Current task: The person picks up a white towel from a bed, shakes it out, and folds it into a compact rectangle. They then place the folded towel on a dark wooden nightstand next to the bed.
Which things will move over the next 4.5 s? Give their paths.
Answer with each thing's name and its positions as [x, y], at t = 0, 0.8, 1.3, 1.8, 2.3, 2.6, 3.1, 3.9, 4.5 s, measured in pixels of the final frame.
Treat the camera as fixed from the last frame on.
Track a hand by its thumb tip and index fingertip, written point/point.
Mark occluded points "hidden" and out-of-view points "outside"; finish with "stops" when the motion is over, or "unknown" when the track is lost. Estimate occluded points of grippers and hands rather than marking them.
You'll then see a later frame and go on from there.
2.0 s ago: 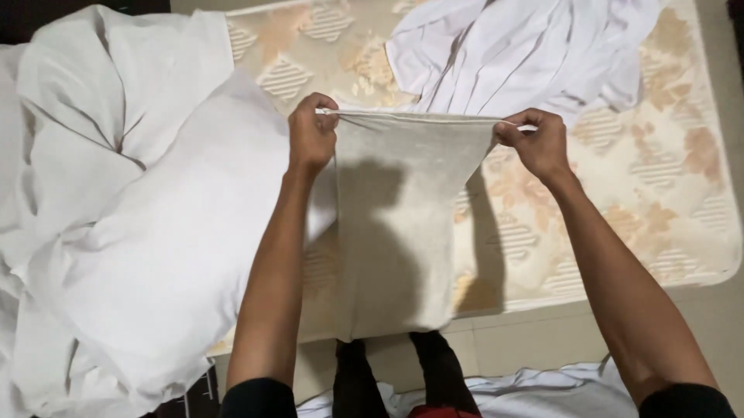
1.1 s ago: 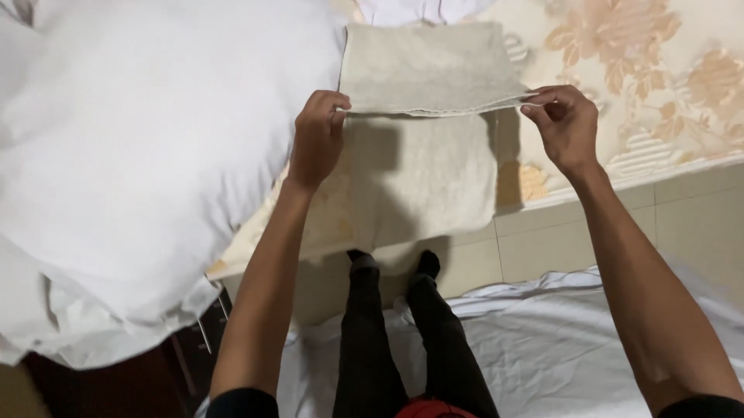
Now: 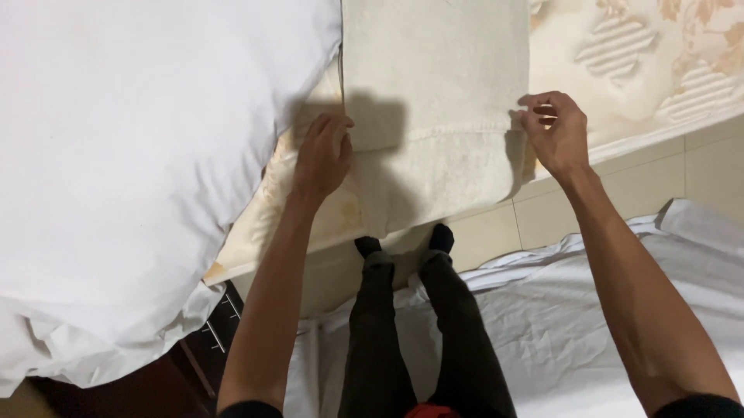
off-white towel: [432, 102] [439, 81] [446, 80] [479, 72] [474, 85] [471, 85] [479, 69] [478, 92] [478, 88]
left hand: [345, 139]/[350, 125] outside outside outside outside outside [404, 35]/[386, 25] [390, 85]/[378, 87] [398, 99]/[392, 73]
right hand: [522, 112]/[528, 106] outside outside outside outside outside [564, 24]/[587, 28] [575, 91]/[573, 107] [566, 108]/[586, 89]

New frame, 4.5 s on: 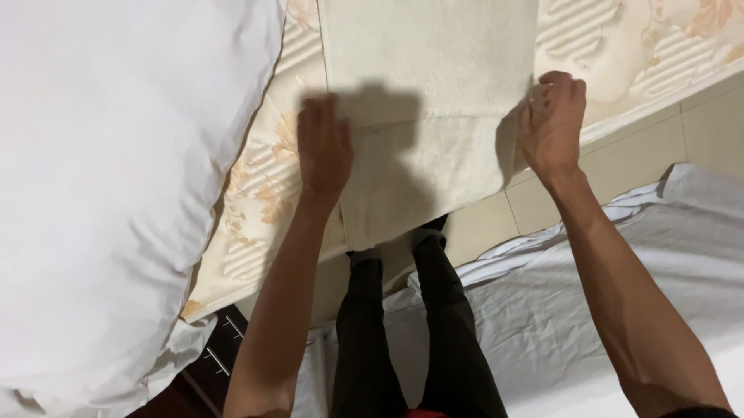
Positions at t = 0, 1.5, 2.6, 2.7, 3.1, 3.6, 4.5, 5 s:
off-white towel: [425, 99] [412, 104] [469, 17] [465, 25] [457, 62] [453, 136] [437, 126] [441, 124]
left hand: [344, 121]/[332, 97] outside outside outside outside [359, 136]/[375, 111] [378, 174]/[362, 150] [356, 79]/[336, 74]
right hand: [522, 106]/[539, 84] outside outside outside outside [582, 87]/[583, 76] [528, 158]/[534, 134] [518, 52]/[522, 55]

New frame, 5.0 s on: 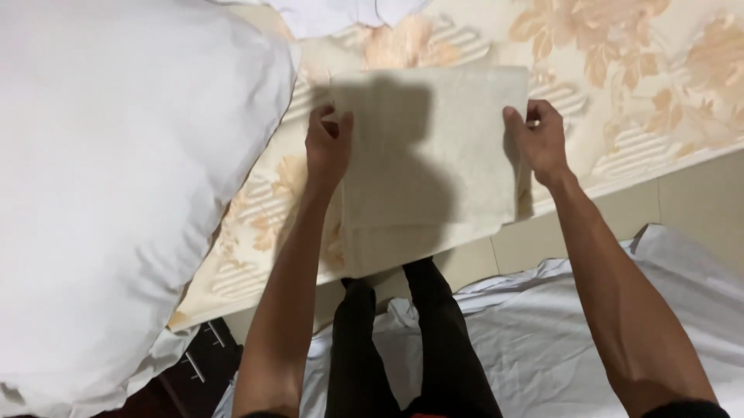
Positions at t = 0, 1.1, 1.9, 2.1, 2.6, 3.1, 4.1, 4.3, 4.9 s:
off-white towel: [428, 165] [431, 150] [433, 146] [430, 141] [428, 151] [425, 150] [425, 141] [420, 143] [416, 83]
left hand: [349, 113]/[331, 104] [348, 68]/[338, 56] [352, 73]/[340, 59] [350, 75]/[332, 71] [361, 163]/[341, 155] [353, 170]/[339, 159] [368, 69]/[360, 40] [359, 76]/[346, 54] outside
right hand: [507, 107]/[511, 108] [524, 58]/[523, 65] [530, 39]/[535, 47] [522, 64]/[536, 64] [503, 156]/[525, 149] [502, 171]/[533, 155] [481, 74]/[489, 31] [482, 73]/[480, 37] outside

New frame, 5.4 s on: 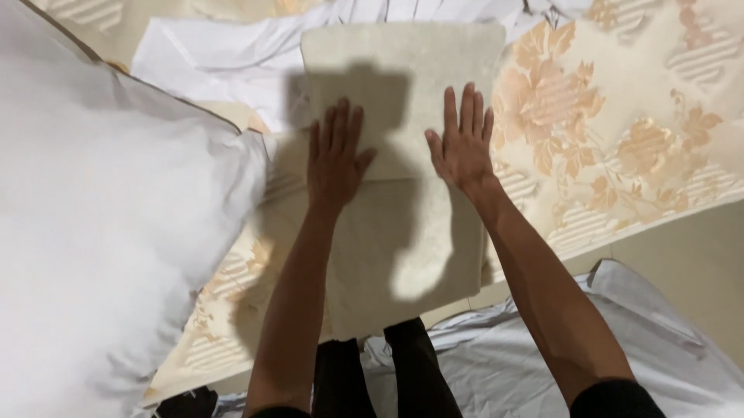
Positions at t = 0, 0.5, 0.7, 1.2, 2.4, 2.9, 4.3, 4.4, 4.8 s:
off-white towel: [403, 172] [398, 182] [398, 182] [410, 182] [415, 283] [399, 252] [401, 249] [405, 240] [417, 204]
left hand: [375, 150]/[357, 109] [358, 132]/[346, 101] [342, 82]/[337, 35] [342, 67]/[341, 44] [338, 290]/[355, 276] [341, 308]/[351, 291] [329, 196]/[323, 191] [330, 184]/[324, 178] [326, 99]/[318, 97]
right hand: [429, 132]/[454, 90] [448, 124]/[455, 97] [467, 81]/[472, 37] [483, 66]/[489, 31] [503, 285]/[494, 267] [464, 296]/[460, 273] [475, 182]/[479, 185] [481, 170]/[484, 172] [507, 80]/[510, 85]

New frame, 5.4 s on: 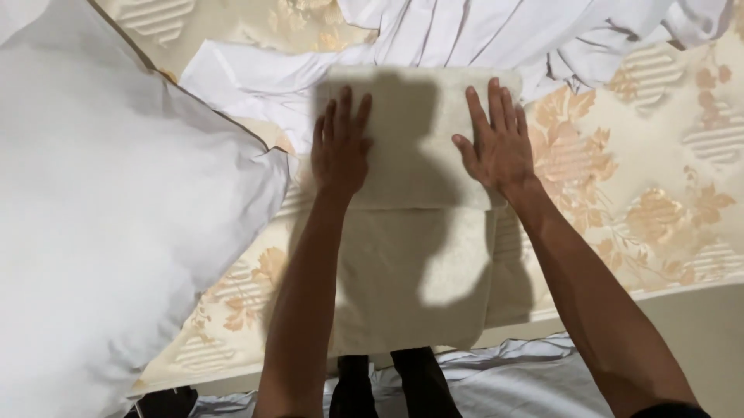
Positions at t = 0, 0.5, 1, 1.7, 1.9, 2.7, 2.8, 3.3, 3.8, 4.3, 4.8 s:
off-white towel: [416, 207] [422, 203] [415, 205] [412, 231] [410, 240] [412, 299] [408, 294] [405, 293] [391, 291] [399, 276] [395, 278]
left hand: [373, 137]/[367, 91] [403, 169]/[388, 130] [376, 130]/[377, 82] [366, 145]/[365, 118] [357, 165]/[358, 148] [349, 312]/[359, 309] [355, 316]/[362, 312] [364, 340]/[361, 317] [375, 269]/[370, 245] [377, 256]/[368, 224] [376, 265]/[366, 236]
right hand: [457, 132]/[475, 85] [437, 171]/[461, 126] [476, 117]/[492, 67] [473, 157]/[489, 115] [488, 178]/[482, 137] [483, 317]/[463, 282] [478, 326]/[458, 291] [432, 348]/[443, 304] [431, 281]/[466, 243] [433, 252]/[460, 222] [432, 265]/[464, 237]

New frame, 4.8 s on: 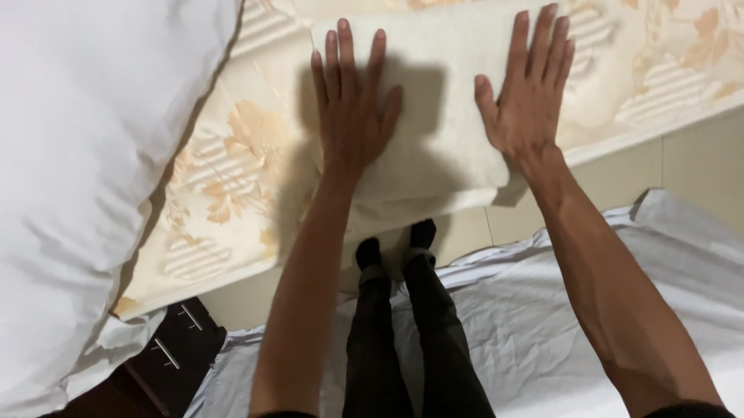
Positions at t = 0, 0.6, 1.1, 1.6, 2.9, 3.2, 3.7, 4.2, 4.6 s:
off-white towel: [428, 107] [440, 127] [437, 133] [436, 125] [442, 116] [438, 115] [439, 108] [522, 109] hidden
left hand: [399, 88]/[380, 36] [409, 227]/[406, 167] [381, 197]/[391, 177] [379, 197]/[384, 194] [372, 189]/[394, 160] [385, 183]/[395, 147] [385, 162]/[391, 139] [399, 145]/[410, 111] unknown
right hand: [477, 78]/[521, 21] [485, 207]/[493, 154] [507, 188]/[496, 157] [477, 215]/[492, 177] [510, 193]/[500, 154] [501, 175]/[501, 134] [477, 189]/[507, 132] [619, 116]/[625, 54] unknown

